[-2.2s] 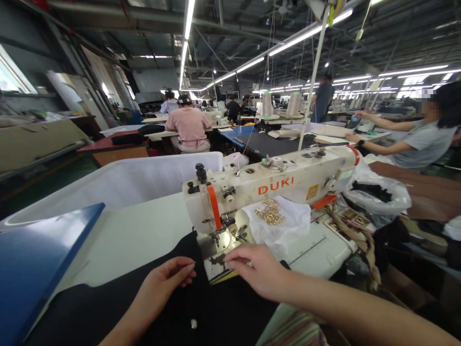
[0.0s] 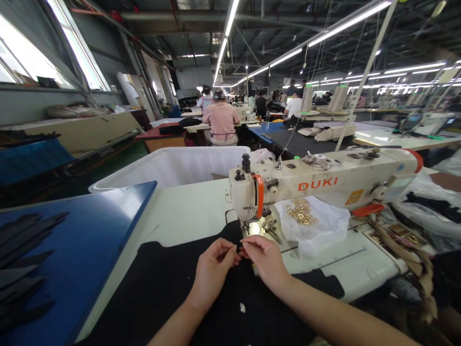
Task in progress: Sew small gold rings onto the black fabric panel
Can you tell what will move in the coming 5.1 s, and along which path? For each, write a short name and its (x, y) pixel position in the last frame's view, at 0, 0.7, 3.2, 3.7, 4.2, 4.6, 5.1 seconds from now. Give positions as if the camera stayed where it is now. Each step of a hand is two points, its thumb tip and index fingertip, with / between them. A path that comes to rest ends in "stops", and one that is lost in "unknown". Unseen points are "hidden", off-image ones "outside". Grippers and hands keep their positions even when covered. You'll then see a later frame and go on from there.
right hand: (242, 244)/(241, 244) (243, 247)/(239, 249) (234, 246)/(236, 243) (239, 245)/(238, 247) (242, 250)/(241, 247) (242, 250)/(241, 249) (243, 254)/(241, 256)

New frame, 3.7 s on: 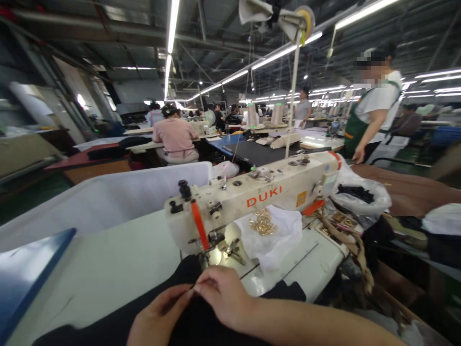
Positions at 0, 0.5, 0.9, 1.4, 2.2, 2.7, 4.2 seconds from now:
black fabric panel: (184, 322) (184, 322) (184, 322) (184, 322) outside outside outside
short black fabric strip: (194, 287) (196, 294) (195, 295) (193, 300) (193, 293) (198, 289) (199, 289)
left hand: (192, 295)/(187, 293) (193, 298)/(191, 298) (195, 300)/(192, 297) (184, 304)/(188, 297) (190, 321)/(184, 283) (190, 296)/(196, 295) (193, 293)/(198, 297)
right hand: (195, 292)/(194, 295) (198, 298)/(198, 293) (198, 298)/(197, 297) (201, 302)/(199, 306) (200, 291)/(196, 298) (201, 290)/(200, 298) (209, 300)/(208, 297)

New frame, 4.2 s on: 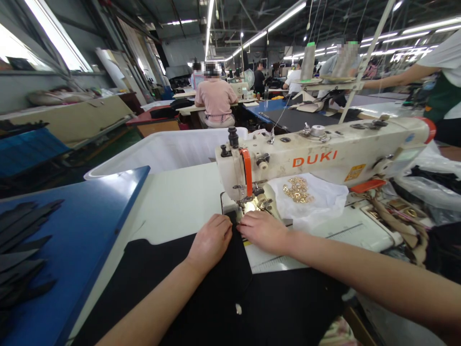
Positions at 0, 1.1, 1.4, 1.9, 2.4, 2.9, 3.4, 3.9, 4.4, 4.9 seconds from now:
black fabric panel: (202, 300) (203, 294) (207, 287) (208, 278) (208, 276) (207, 278) (210, 281) (209, 286) (208, 288) (213, 283)
left hand: (230, 226)/(234, 230) (230, 229)/(231, 235) (234, 229)/(235, 232) (235, 226)/(238, 226) (236, 227)/(238, 225) (235, 226)/(239, 226) (237, 225)/(239, 225) (236, 224)/(240, 224) (233, 230)/(240, 221) (236, 228)/(243, 221)
right hand: (242, 234)/(240, 232) (242, 256)/(236, 252) (244, 254)/(237, 248) (245, 254)/(238, 249) (245, 254)/(238, 249) (244, 254)/(238, 248) (243, 253)/(238, 244) (243, 240)/(240, 232) (242, 240)/(241, 232) (245, 238)/(246, 239)

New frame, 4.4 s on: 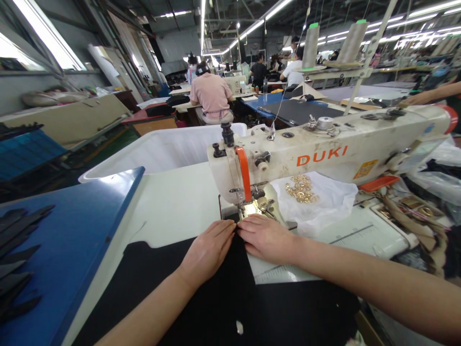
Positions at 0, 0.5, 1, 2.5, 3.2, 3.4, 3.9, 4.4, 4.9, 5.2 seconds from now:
black fabric panel: (205, 303) (210, 298) (217, 280) (214, 279) (215, 275) (215, 271) (215, 271) (215, 277) (199, 324) (195, 318)
short black fabric strip: (237, 227) (241, 225) (243, 218) (244, 216) (243, 217) (243, 216) (243, 215) (243, 213) (235, 237) (237, 235)
left hand: (232, 236)/(239, 226) (235, 234)/(243, 225) (241, 224)/(247, 217) (240, 221)/(245, 215) (240, 222)/(242, 215) (240, 220)/(243, 214) (239, 217)/(242, 213) (241, 216)/(243, 213) (230, 242)/(235, 231) (235, 231)/(239, 233)
right hand: (242, 246)/(241, 237) (246, 244)/(246, 244) (250, 237)/(250, 236) (251, 236)/(246, 233) (250, 235)/(247, 233) (249, 232)/(247, 232) (249, 233)/(245, 231) (250, 231)/(246, 228) (244, 262)/(238, 257) (242, 261)/(236, 258)

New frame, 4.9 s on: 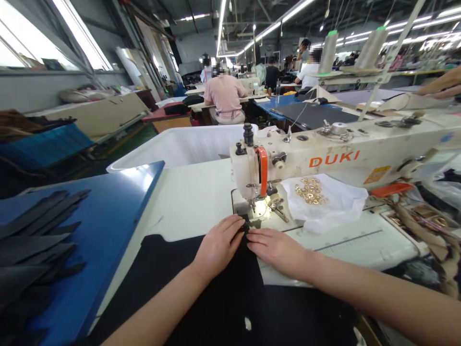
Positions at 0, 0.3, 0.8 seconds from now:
black fabric panel: (212, 300) (209, 295) (195, 302)
left hand: (241, 233)/(245, 224) (245, 224)/(249, 226) (114, 290)/(118, 281)

